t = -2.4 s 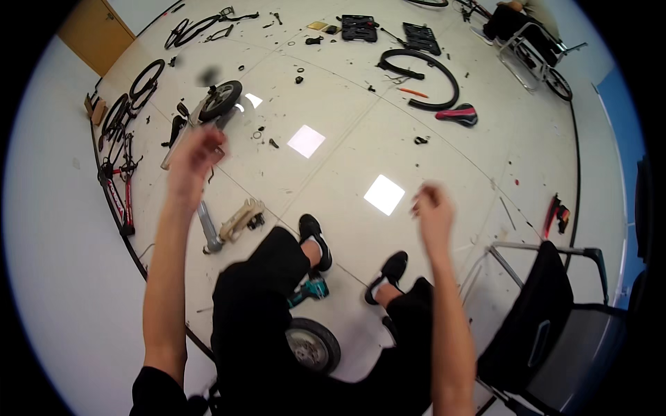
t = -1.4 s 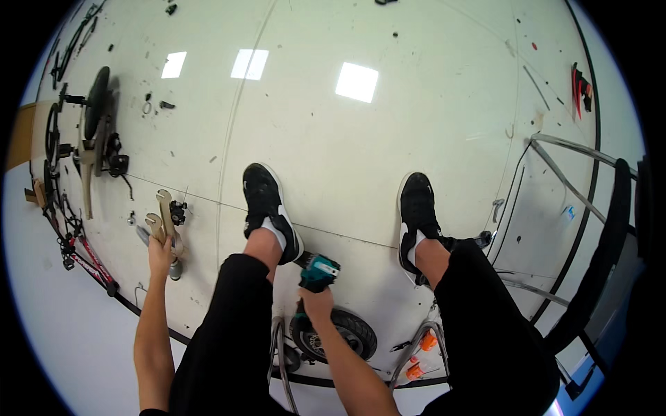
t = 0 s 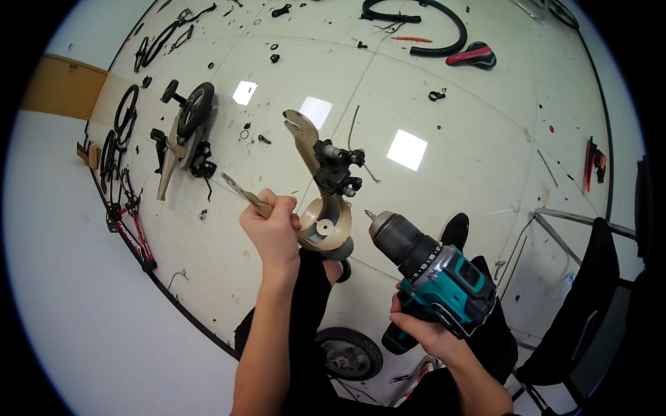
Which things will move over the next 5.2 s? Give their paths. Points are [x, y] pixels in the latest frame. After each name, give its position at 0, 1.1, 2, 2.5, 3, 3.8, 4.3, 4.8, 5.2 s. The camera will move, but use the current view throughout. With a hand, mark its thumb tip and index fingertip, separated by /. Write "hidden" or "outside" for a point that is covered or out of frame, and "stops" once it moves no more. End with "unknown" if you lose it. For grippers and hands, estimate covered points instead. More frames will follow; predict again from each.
beige bike fork with brake caliper: [309, 203] [324, 221] [333, 222] [332, 219] [335, 221] [336, 218] [352, 218] [356, 217] [345, 222]
teal cordless drill: [439, 283] [417, 269] [415, 270] [406, 263] [425, 258] [394, 278] [437, 274] [451, 256] [453, 273]
left hand: [290, 196]/[283, 217] [308, 241]/[297, 245] [321, 237]/[311, 240] [313, 236]/[305, 240] [322, 238]/[315, 243] [327, 233]/[317, 239] [345, 237]/[331, 241] [354, 243]/[343, 251] [320, 231]/[308, 241]
right hand: [392, 318]/[398, 288] [372, 301]/[378, 276] [377, 294]/[379, 275] [362, 291]/[367, 269] [389, 294]/[388, 272] [394, 278]/[400, 256] [428, 276]/[427, 262] [429, 298]/[418, 274] [415, 310]/[405, 279]

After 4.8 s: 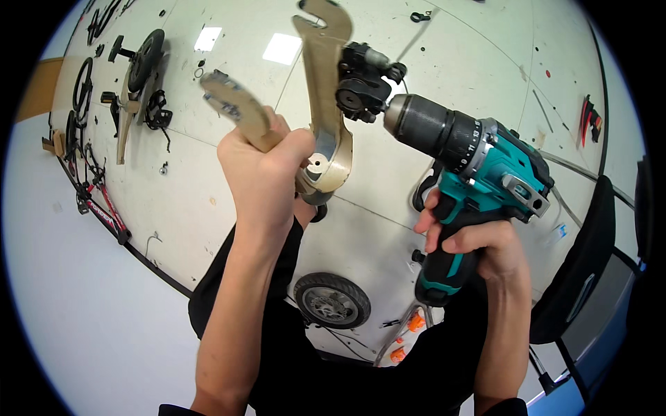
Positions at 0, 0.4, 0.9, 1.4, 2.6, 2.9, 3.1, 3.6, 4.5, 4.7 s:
beige bike fork with brake caliper: [314, 114] [285, 99] [261, 100] [285, 98] [259, 114] [258, 117] [258, 122] [279, 117] stops
teal cordless drill: [481, 175] [500, 190] [492, 188] [506, 192] [469, 200] [437, 199] [442, 201] stops
left hand: [302, 142]/[277, 158] [221, 117]/[201, 142] [177, 113]/[168, 143] [210, 103]/[193, 131] [198, 126]/[182, 150] [210, 132]/[192, 155] [208, 139]/[190, 159] [233, 139]/[212, 158] [241, 140]/[217, 156] [247, 143]/[222, 158]
right hand: [459, 250]/[433, 204] [446, 286]/[415, 212] [438, 304]/[404, 228] [452, 301]/[424, 220] [414, 310]/[396, 236] [395, 315]/[373, 241] [406, 313]/[377, 241] [423, 309]/[383, 243] [421, 309]/[383, 245] [411, 298]/[381, 236]

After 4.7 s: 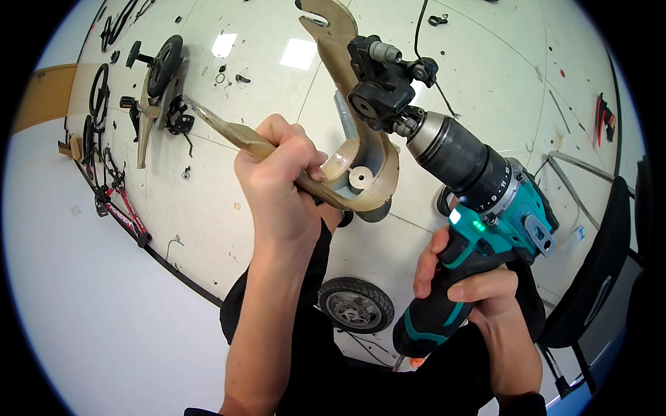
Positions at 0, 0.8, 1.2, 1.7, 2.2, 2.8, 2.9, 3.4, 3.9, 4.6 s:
beige bike fork with brake caliper: [343, 130] [322, 122] [344, 120] [337, 116] [328, 133] [300, 122] [298, 121] [294, 123] [299, 122] [298, 132]
teal cordless drill: [489, 210] [490, 209] [492, 207] [484, 216] [472, 215] [458, 213] [457, 212] [461, 216] [467, 215] [456, 218]
left hand: [310, 152]/[283, 167] [292, 149]/[277, 166] [317, 147]/[294, 166] [315, 154]/[293, 165] [314, 156]/[292, 167] [296, 156]/[271, 164] [296, 156]/[268, 164] [292, 157]/[264, 166] [297, 155]/[271, 163] [292, 162]/[266, 170]
right hand: [462, 298]/[434, 241] [448, 280]/[431, 229] [451, 278]/[432, 229] [444, 259]/[439, 218] [430, 246]/[424, 213] [415, 246]/[415, 209] [411, 245]/[408, 211] [427, 241]/[432, 211] [430, 237]/[435, 209] [414, 246]/[409, 208]

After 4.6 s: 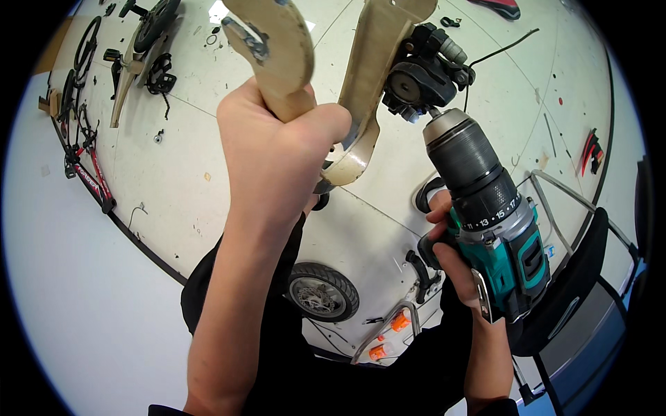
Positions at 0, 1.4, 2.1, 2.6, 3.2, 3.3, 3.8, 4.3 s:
beige bike fork with brake caliper: [351, 83] [353, 69] [353, 78] [357, 83] [366, 76] [370, 79] [368, 77] [362, 75]
teal cordless drill: [492, 227] [493, 216] [490, 214] [488, 216] [494, 212] [493, 210] [492, 212] [493, 219]
left hand: [328, 123]/[290, 128] [340, 114]/[306, 130] [343, 119]/[312, 136] [343, 120]/[314, 133] [350, 115]/[324, 130] [352, 116]/[327, 128] [349, 117]/[324, 129] [346, 117]/[324, 127]
right hand: [438, 251]/[443, 208] [439, 260]/[438, 213] [445, 267]/[437, 220] [438, 264]/[434, 219] [450, 265]/[441, 221] [456, 267]/[443, 222] [445, 261]/[438, 217] [442, 269]/[438, 218]

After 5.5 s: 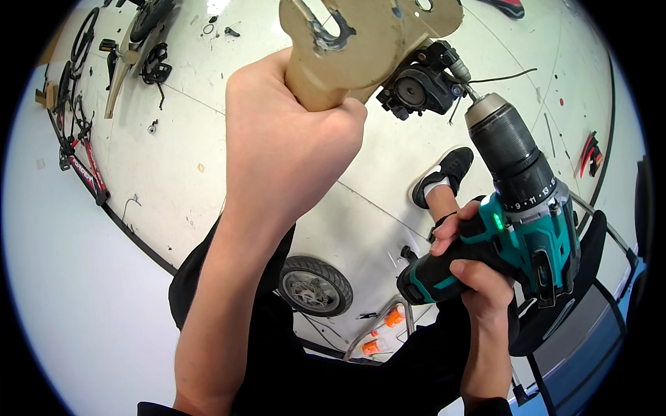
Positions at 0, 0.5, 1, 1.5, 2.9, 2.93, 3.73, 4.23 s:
beige bike fork with brake caliper: [369, 60] [367, 55] [344, 58] [335, 64] [384, 40] [382, 40] [400, 45] [429, 58]
teal cordless drill: [520, 218] [527, 214] [518, 216] [504, 213] [531, 226] [530, 223] [548, 205] [558, 219]
left hand: [345, 107]/[314, 115] [346, 104]/[320, 110] [322, 107]/[303, 109] [315, 109]/[302, 107] [342, 89]/[341, 82] [340, 88]/[338, 81] [364, 88]/[361, 81] [395, 106]/[362, 91]
right hand: [461, 267]/[459, 209] [466, 266]/[464, 206] [454, 272]/[453, 211] [443, 271]/[441, 212] [455, 265]/[467, 207] [455, 262]/[468, 205] [516, 273]/[499, 214] [533, 291]/[515, 229]

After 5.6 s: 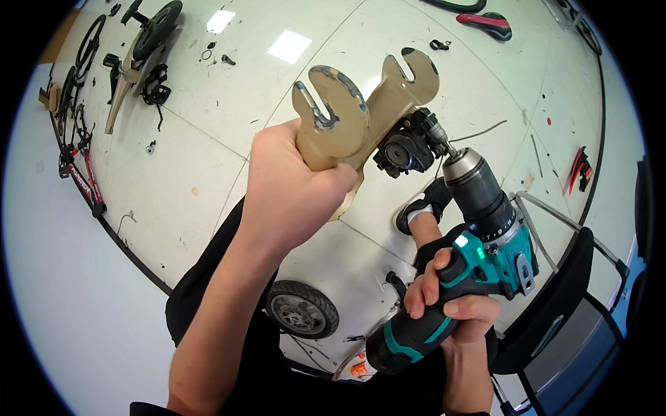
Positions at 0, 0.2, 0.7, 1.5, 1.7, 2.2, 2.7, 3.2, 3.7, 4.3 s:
beige bike fork with brake caliper: [364, 130] [351, 134] [339, 116] [304, 141] [283, 146] [236, 150] [178, 180] [193, 180] [214, 180] [211, 181]
teal cordless drill: [485, 252] [479, 247] [480, 243] [442, 253] [429, 251] [398, 251] [354, 265] [367, 269] [381, 265] [373, 259]
left hand: [339, 170]/[342, 162] [330, 170]/[325, 162] [302, 148]/[298, 143] [292, 169]/[281, 158] [270, 174]/[262, 162] [226, 176]/[221, 168] [194, 194]/[187, 184] [213, 191]/[205, 180] [237, 191]/[232, 180] [231, 191]/[228, 175]
right hand: [456, 308]/[437, 253] [454, 303]/[437, 250] [441, 296]/[427, 245] [391, 298]/[395, 254] [381, 300]/[385, 255] [355, 297]/[361, 254] [322, 302]/[329, 261] [333, 307]/[338, 268] [355, 302]/[354, 267] [347, 294]/[347, 262]

